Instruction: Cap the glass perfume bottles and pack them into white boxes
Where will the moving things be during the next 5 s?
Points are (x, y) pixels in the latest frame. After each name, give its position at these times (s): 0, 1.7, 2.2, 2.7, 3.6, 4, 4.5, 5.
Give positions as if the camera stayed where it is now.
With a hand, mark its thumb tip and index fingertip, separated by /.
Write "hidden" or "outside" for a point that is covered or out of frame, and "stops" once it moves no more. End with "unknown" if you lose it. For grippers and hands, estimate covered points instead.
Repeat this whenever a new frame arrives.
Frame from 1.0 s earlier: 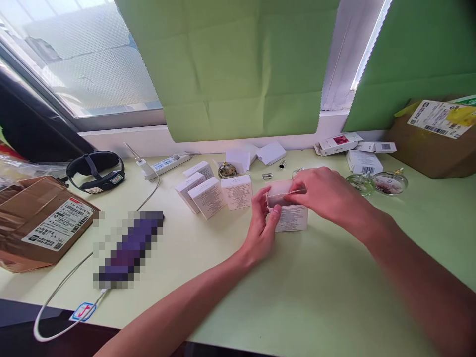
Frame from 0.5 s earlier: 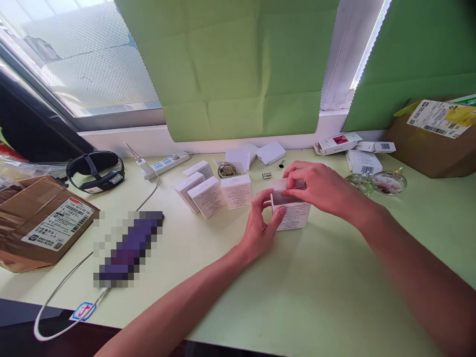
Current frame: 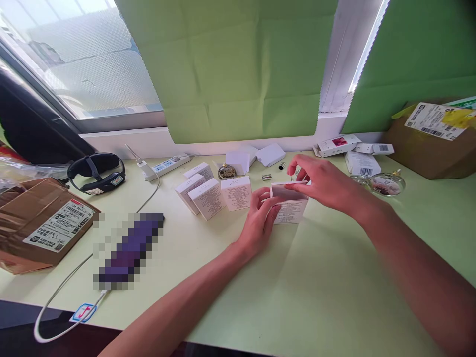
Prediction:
white perfume box with printed text: (289, 206) (299, 202) stops
clear round glass perfume bottle: (360, 182) (360, 182) (361, 184) (356, 184) (310, 232) (316, 232) stops
left hand: (275, 210)/(284, 203) (252, 173)/(252, 170) unknown
right hand: (289, 184)/(292, 179) (356, 186)/(365, 169) (357, 186)/(367, 168) (354, 187)/(363, 168) (320, 233)/(306, 219) (337, 225)/(334, 211) (318, 236)/(303, 229) (330, 221)/(320, 216)

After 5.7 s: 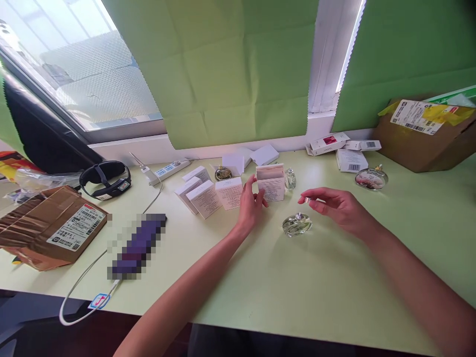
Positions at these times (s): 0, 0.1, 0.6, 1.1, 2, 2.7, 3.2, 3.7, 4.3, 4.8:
small spray nozzle: (306, 200) (306, 201) (308, 199) (297, 211) (291, 217) (296, 213) stops
left hand: (263, 191)/(259, 175) (265, 194)/(256, 176) (298, 228)/(296, 214) (295, 220)/(297, 212) (292, 221)/(295, 217) (295, 229)/(293, 204) (294, 230)/(299, 209) (294, 229)/(300, 211) (292, 227)/(296, 208) (291, 226)/(296, 207)
right hand: (309, 204)/(302, 198) (308, 205)/(301, 200) (309, 201)/(305, 199) (302, 218)/(295, 197) (300, 221)/(293, 216) (300, 216)/(298, 212) (298, 215)/(295, 212) (305, 229)/(300, 210) (304, 227)/(296, 211) (304, 225)/(296, 211)

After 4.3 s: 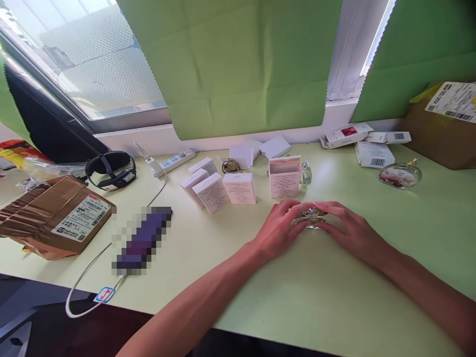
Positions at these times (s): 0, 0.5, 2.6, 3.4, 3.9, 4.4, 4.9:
clear round glass perfume bottle: (310, 218) (310, 218) (308, 215) (292, 213) (291, 216) (296, 216) (300, 220)
silver cylindrical cap: hidden hidden hidden (283, 201) (296, 212) (308, 204) (305, 206)
small spray nozzle: (312, 208) (312, 208) (311, 202) (293, 201) hidden hidden hidden
left hand: (310, 226)/(314, 205) (309, 224)/(315, 204) (276, 162)/(272, 163) (283, 208)/(284, 196) (295, 220)/(293, 204) (295, 221)/(292, 193) (298, 226)/(305, 199)
right hand: (322, 226)/(315, 209) (322, 224)/(314, 208) (321, 221)/(315, 210) (302, 226)/(295, 202) (306, 220)/(300, 208) (314, 209)/(314, 203) (304, 213)/(302, 204)

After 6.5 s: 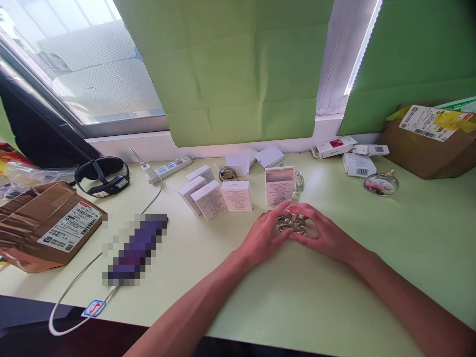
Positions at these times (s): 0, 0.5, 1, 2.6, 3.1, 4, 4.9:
white perfume box with printed text: (280, 186) (279, 186) (290, 203) (287, 210) stops
clear round glass perfume bottle: (292, 225) (293, 225) (298, 164) (283, 191) (283, 191) (287, 198) hidden
silver cylindrical cap: (293, 218) (298, 213) (312, 140) (296, 171) (294, 174) (299, 185) hidden
left hand: (291, 233)/(288, 202) (273, 195)/(276, 178) (285, 206)/(285, 199) (283, 211)/(272, 187) (284, 210)/(272, 187) (280, 206)/(276, 196) (280, 208)/(276, 194)
right hand: (295, 237)/(289, 212) (292, 226)/(296, 224) (303, 161)/(300, 127) (289, 188)/(289, 173) (289, 189)/(285, 178) (295, 189)/(294, 190) unknown

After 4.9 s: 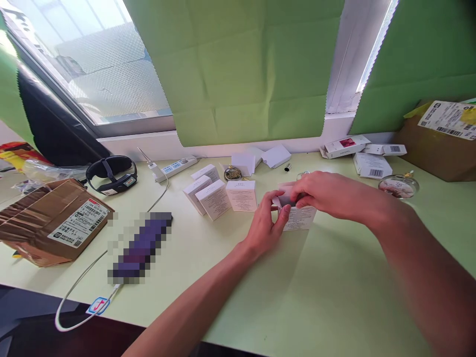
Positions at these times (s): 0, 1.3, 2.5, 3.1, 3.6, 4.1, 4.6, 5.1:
left hand: (289, 209)/(284, 194) (286, 207)/(281, 192) (281, 203)/(284, 191) (284, 204)/(289, 204) (284, 204)/(278, 192) (283, 202)/(292, 197) (280, 201)/(292, 197) (282, 197)/(293, 197)

